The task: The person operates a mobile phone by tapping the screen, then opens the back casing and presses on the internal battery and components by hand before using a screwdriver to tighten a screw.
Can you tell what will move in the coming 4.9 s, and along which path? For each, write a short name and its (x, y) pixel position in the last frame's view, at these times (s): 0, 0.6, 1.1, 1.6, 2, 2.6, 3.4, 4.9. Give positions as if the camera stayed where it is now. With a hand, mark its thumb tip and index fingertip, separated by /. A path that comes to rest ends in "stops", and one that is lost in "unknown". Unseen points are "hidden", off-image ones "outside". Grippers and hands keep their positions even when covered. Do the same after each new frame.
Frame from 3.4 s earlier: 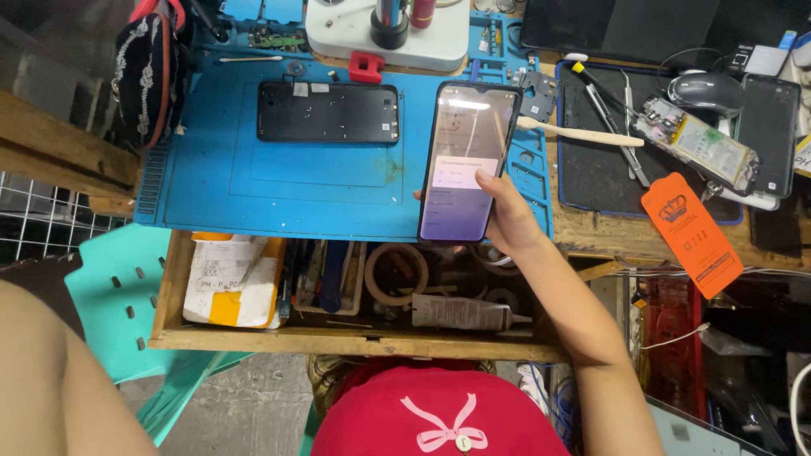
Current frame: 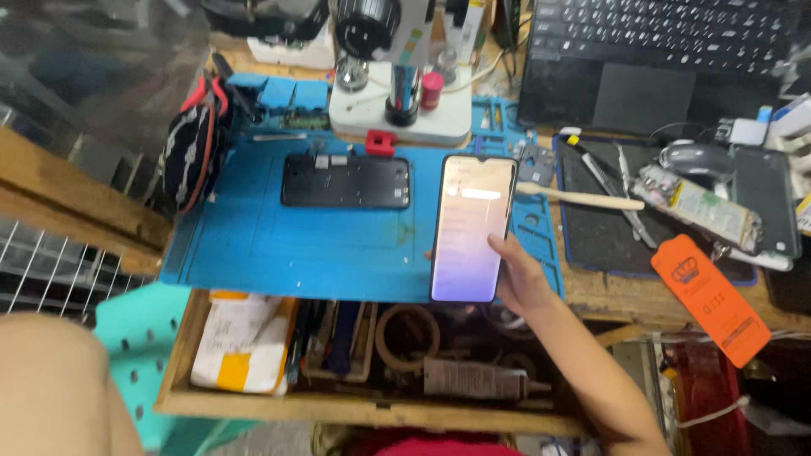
black smartphone with working touchscreen: (471, 229) (469, 227) (469, 227) (471, 223) (470, 225) (470, 229) (467, 228) (456, 219)
right hand: (497, 238)/(453, 224) (488, 237)/(446, 221) (470, 258)/(453, 223) (483, 239)/(455, 220) (474, 257)/(454, 226) (485, 234)/(451, 225) (476, 250)/(451, 223) (500, 250)/(473, 206)

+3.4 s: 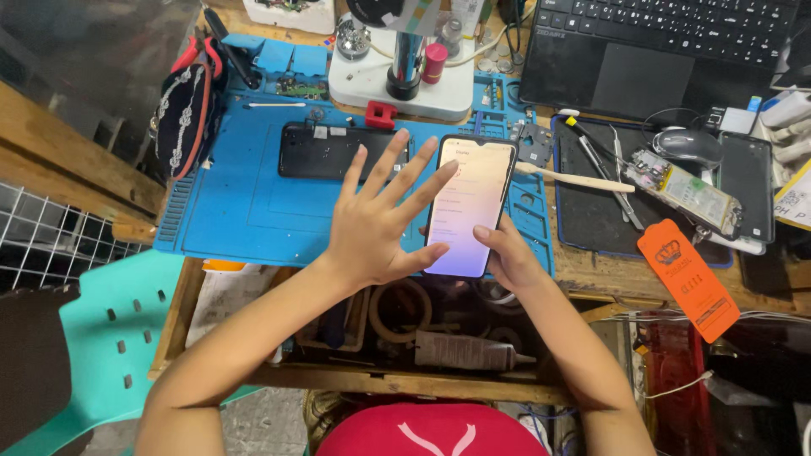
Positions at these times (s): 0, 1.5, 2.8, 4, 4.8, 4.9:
left hand: (454, 246)/(456, 168) (414, 243)/(436, 188) (417, 233)/(439, 201) (416, 230)/(438, 198) stops
right hand: (479, 228)/(453, 201) (503, 228)/(475, 185) (436, 229)/(454, 169) (449, 221)/(463, 162) (423, 229)/(433, 173) (426, 227)/(434, 171)

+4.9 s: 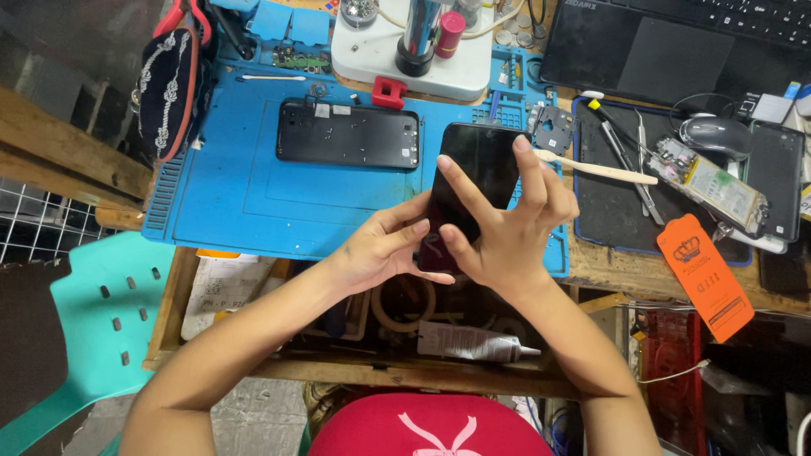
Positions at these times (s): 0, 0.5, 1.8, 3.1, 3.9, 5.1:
right hand: (437, 226)/(448, 163) (460, 220)/(455, 155) (480, 223)/(483, 161) (453, 233)/(457, 177) (497, 215)/(507, 157) (477, 259)/(467, 214)

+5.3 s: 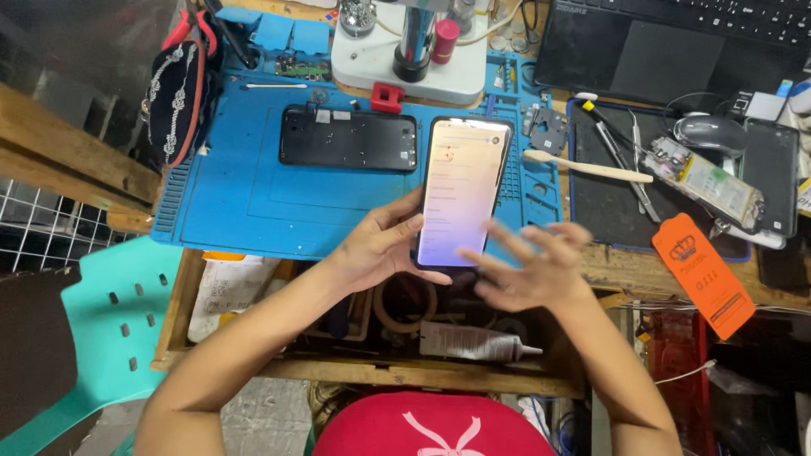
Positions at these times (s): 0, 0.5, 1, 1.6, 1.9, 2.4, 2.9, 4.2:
right hand: (477, 284)/(463, 246) (483, 289)/(471, 263) (459, 293)/(448, 265) (464, 302)/(450, 264) (461, 305)/(451, 266) (457, 304)/(449, 266) (479, 289)/(474, 237) (471, 242)/(472, 198)

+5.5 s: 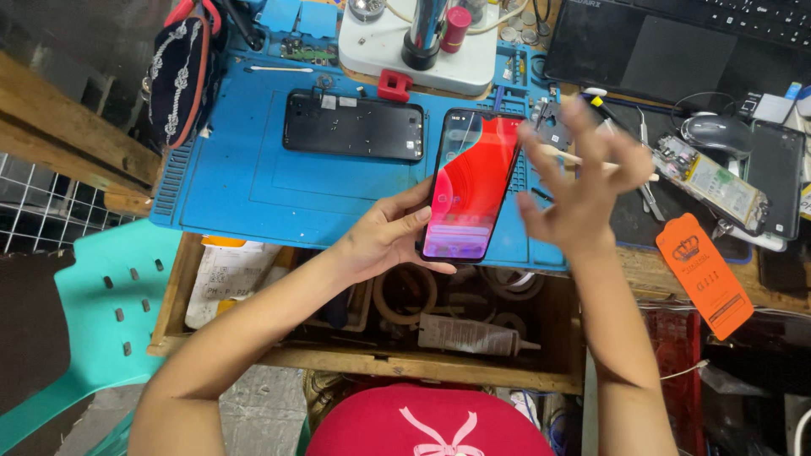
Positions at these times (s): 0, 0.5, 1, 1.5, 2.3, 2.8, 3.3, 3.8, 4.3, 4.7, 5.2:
right hand: (519, 183)/(529, 130) (482, 188)/(485, 143) (490, 213)/(494, 176) (468, 281)/(453, 257) (515, 223)/(500, 198) (502, 180)/(497, 140) (496, 180)/(495, 139) (485, 184)/(489, 136) (490, 187)/(500, 135) (505, 186)/(513, 138) (505, 188)/(512, 139)

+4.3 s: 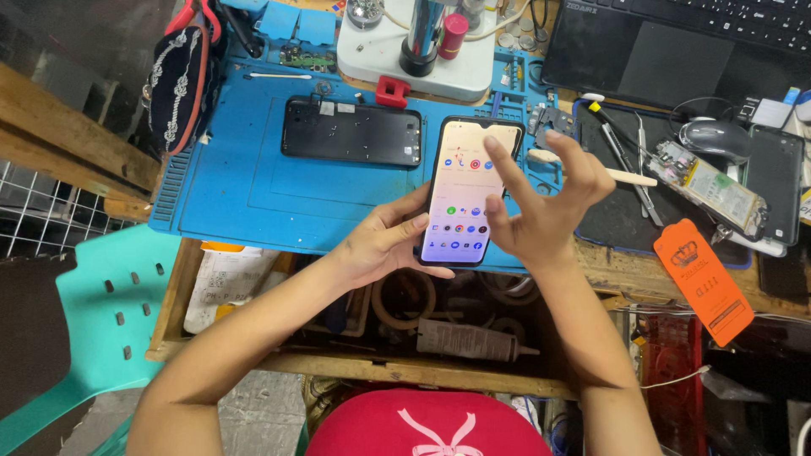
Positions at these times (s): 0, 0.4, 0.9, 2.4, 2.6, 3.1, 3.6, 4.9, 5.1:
right hand: (487, 193)/(497, 142) (502, 192)/(510, 145) (502, 194)/(509, 146) (468, 283)/(454, 262) (464, 283)/(451, 265) (476, 261)/(457, 253) (469, 257)/(463, 237) (480, 218)/(494, 169) (464, 193)/(472, 141)

